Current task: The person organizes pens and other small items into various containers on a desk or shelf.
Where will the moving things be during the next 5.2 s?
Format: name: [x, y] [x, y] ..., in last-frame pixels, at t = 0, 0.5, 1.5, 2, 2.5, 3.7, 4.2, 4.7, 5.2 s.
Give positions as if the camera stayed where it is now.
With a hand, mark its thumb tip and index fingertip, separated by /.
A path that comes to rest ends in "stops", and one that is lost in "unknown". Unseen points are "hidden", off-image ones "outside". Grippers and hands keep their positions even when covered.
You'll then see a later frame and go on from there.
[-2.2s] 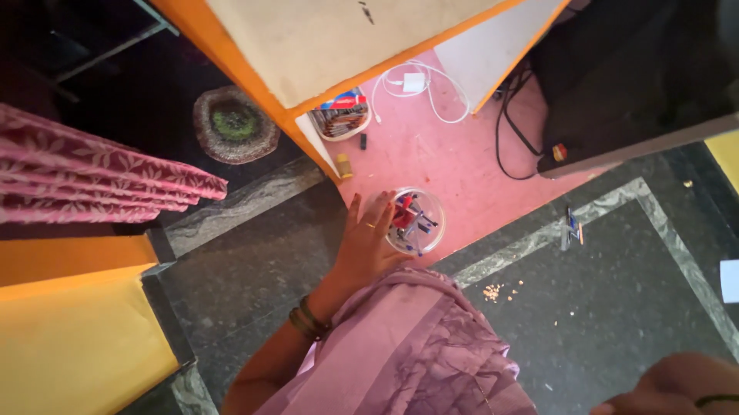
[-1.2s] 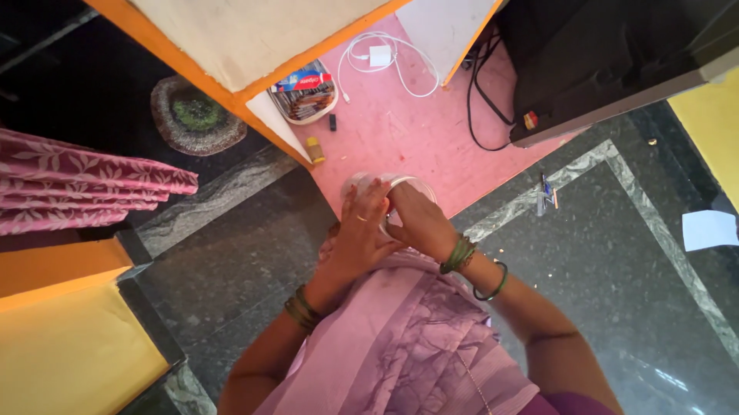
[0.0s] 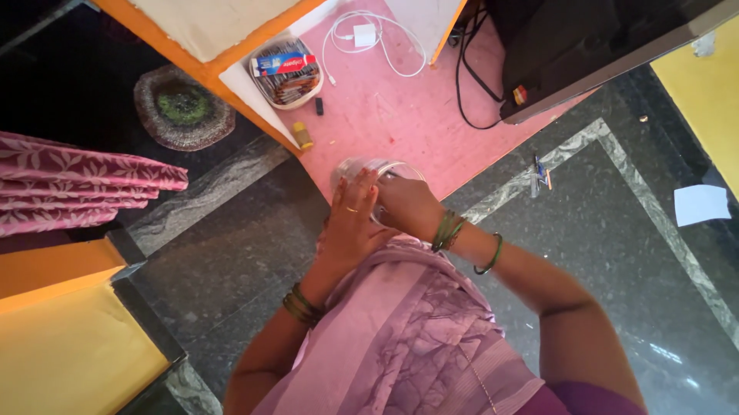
clear plastic jar: [372, 188] [382, 187] [388, 192] [404, 200] [428, 90] [425, 52] stops
white tub with toothpaste and small items: [286, 74] [286, 74] [286, 74] [286, 74] [286, 74] [358, 151] [380, 157] [329, 93] hidden
bunch of pens and stationery: hidden [386, 180] [385, 193] [403, 201] [427, 91] [429, 50] stops
left hand: [400, 232]/[373, 185] [399, 230]/[368, 180] [398, 232]/[352, 167] [408, 233]/[371, 171] [328, 123]/[332, 118] [348, 184]/[358, 172] [370, 180]/[367, 162] [320, 197]/[316, 182] [331, 186]/[324, 167]
right hand: [380, 210]/[372, 187] [376, 208]/[369, 194] [422, 216]/[406, 190] [419, 234]/[423, 213] [419, 124]/[437, 103] [429, 179]/[435, 146] [440, 151]/[429, 135] [356, 94]/[351, 71] [353, 91]/[351, 78]

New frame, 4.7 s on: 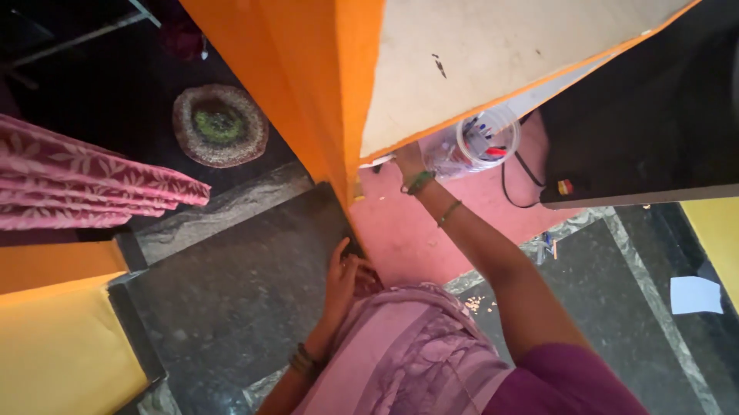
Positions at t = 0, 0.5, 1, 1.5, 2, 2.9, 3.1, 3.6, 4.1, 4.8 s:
clear plastic jar: [475, 141] [475, 141] [475, 141] [475, 141] [475, 141] [454, 169] [457, 220] [439, 238] [449, 251] [439, 259]
white tub with toothpaste and small items: [375, 161] hidden hidden hidden hidden [352, 124] stops
small black cap-like piece: [376, 168] [376, 168] [363, 165] hidden hidden [350, 119] stops
small yellow bottle: [358, 189] [358, 189] [358, 189] [347, 183] [346, 161] [346, 125] stops
white charger with cable: [430, 108] [430, 108] [430, 108] [430, 108] [430, 108] [430, 108] [430, 108] [430, 108] [430, 108] [473, 130]
bunch of pens and stationery: [479, 139] [479, 139] [479, 139] [479, 139] [479, 139] [454, 170] [457, 221] [442, 237] [449, 251] [440, 257]
left hand: [353, 257]/[349, 240] [363, 246]/[357, 226] [360, 246]/[360, 231] [358, 244]/[358, 229] [366, 242]/[365, 224] [456, 207]/[438, 144] [468, 260]/[457, 180] [463, 273]/[440, 205] [453, 281]/[452, 219] [452, 289]/[429, 225]
right hand: [388, 154]/[387, 132] [380, 145]/[379, 133] [366, 171]/[361, 164] [352, 191]/[340, 172] [357, 135]/[358, 117] [464, 203]/[477, 192] [480, 258]/[491, 237] [486, 201]/[486, 191] [465, 157]/[462, 157] [431, 116]/[436, 98]

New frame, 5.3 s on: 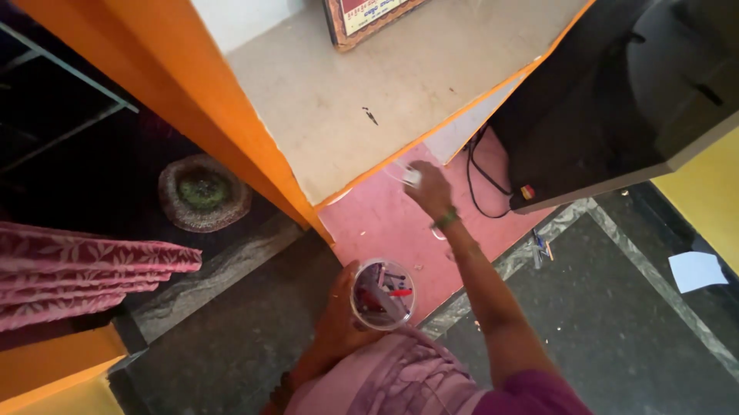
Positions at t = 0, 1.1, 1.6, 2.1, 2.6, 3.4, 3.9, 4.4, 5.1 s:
clear plastic jar: [382, 294] [359, 275] [377, 274] [388, 289] [438, 372] outside outside [446, 395] [421, 369]
white charger with cable: [411, 178] [246, 78] [229, 86] stops
bunch of pens and stationery: [382, 293] [360, 275] [377, 274] [391, 289] [441, 373] outside outside outside [436, 400]
left hand: [388, 329]/[355, 267] [376, 319]/[333, 254] [393, 312]/[366, 247] [405, 337]/[394, 264] [436, 414]/[479, 350] outside outside outside/[493, 408] outside/[464, 388]
right hand: [407, 183]/[411, 165] [275, 116]/[221, 12] [405, 289]/[411, 252] [431, 328]/[455, 277] outside/[511, 393] outside outside outside outside/[455, 407]

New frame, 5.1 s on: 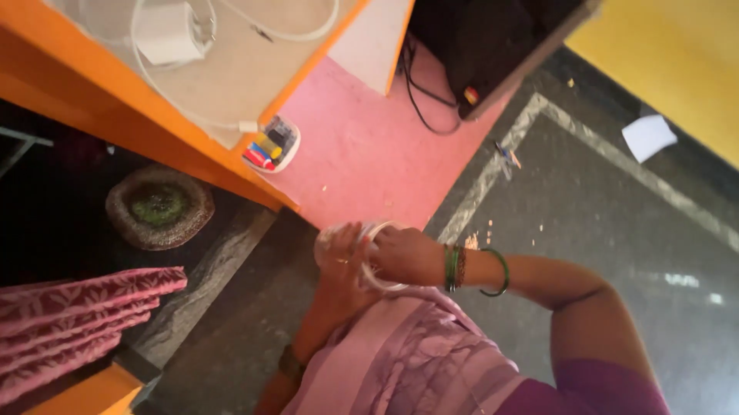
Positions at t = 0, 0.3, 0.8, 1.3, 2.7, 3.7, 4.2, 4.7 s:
clear plastic jar: [360, 252] [369, 259] [350, 250] [325, 221] [274, 138] [259, 131] [275, 161] [285, 174]
bunch of pens and stationery: [394, 290] [359, 270] [332, 282] [310, 237] [297, 100] [292, 78] [293, 92] [294, 86]
left hand: [393, 290]/[368, 236] [389, 275]/[335, 240] [319, 282]/[286, 257] [282, 271]/[293, 242] [255, 149]/[217, 142] [270, 152]/[199, 145] [300, 189]/[233, 205] [296, 222]/[254, 233]
right hand: [383, 275]/[381, 264] [388, 289]/[365, 264] [370, 255]/[363, 240] [358, 177]/[342, 169] [330, 132]/[328, 97] [304, 122]/[286, 90] [307, 106]/[297, 83] [327, 112]/[308, 78]

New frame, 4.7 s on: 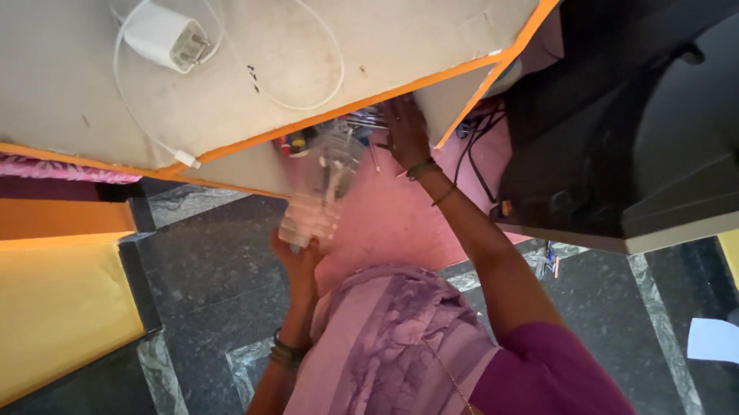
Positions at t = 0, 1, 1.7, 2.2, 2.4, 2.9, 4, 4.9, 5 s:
clear plastic jar: [323, 188] [330, 191] [354, 217] [369, 201] [374, 207] [336, 215] [348, 272] [344, 267] [344, 265]
bunch of pens and stationery: [360, 124] [366, 150] stops
small white eraser piece: [353, 158] [353, 158] [353, 158] [353, 158] [353, 158] [353, 158] [353, 158] [357, 267] [361, 254]
left hand: [314, 240]/[276, 229] [319, 229]/[268, 190] [299, 249]/[310, 233] [337, 244]/[308, 212] [369, 258]/[329, 205] [307, 283]/[266, 243] [359, 311]/[332, 248] [357, 300]/[321, 237] [356, 298]/[319, 237]
right hand: [390, 135]/[384, 100] [371, 215]/[367, 194] [410, 207]/[408, 175] [439, 173]/[428, 160] [431, 167]/[399, 165] [402, 170]/[398, 165] [380, 280]/[368, 251] [391, 207]/[387, 194] [405, 185]/[407, 169]

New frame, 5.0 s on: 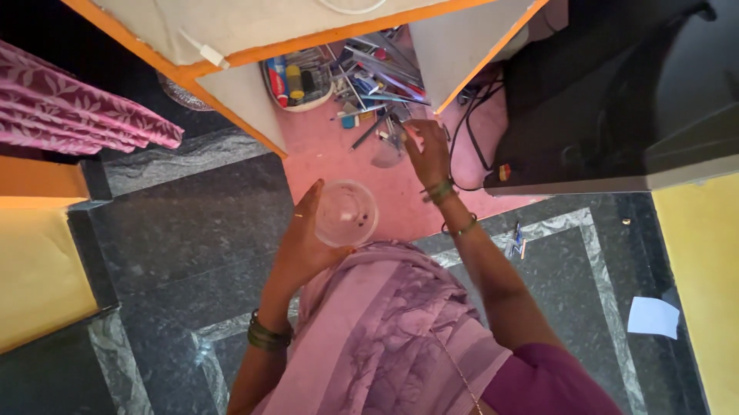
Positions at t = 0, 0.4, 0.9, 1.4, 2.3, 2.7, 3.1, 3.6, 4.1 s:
clear plastic jar: [344, 213] [344, 213] [358, 209] [360, 212] [354, 210] [359, 207] [350, 208] [338, 218] [346, 220]
small white eraser piece: [346, 217] [327, 201] [340, 209] hidden hidden hidden hidden hidden hidden
clear plastic protractor: [387, 157] [391, 155] [362, 204] [353, 206] [347, 205] [353, 203] [345, 203] [333, 213] [341, 212]
short red pencil: [419, 130] [419, 130] [419, 130] [419, 130] [419, 130] [419, 130] [419, 130] [406, 133] [408, 139]
left hand: [355, 250]/[317, 183] [352, 251]/[316, 179] [367, 244]/[336, 176] [369, 249]/[338, 178] [364, 245]/[330, 176] [371, 242]/[337, 175] [363, 246]/[329, 184] [320, 232]/[306, 236] [354, 253]/[318, 180]
right hand: [403, 141]/[407, 124] [403, 150]/[409, 126] [384, 207]/[371, 194] [433, 130]/[429, 122] [443, 126]/[442, 112] [422, 163]/[419, 146] [433, 134]/[428, 125] [416, 137]/[414, 135] [432, 155]/[428, 143]

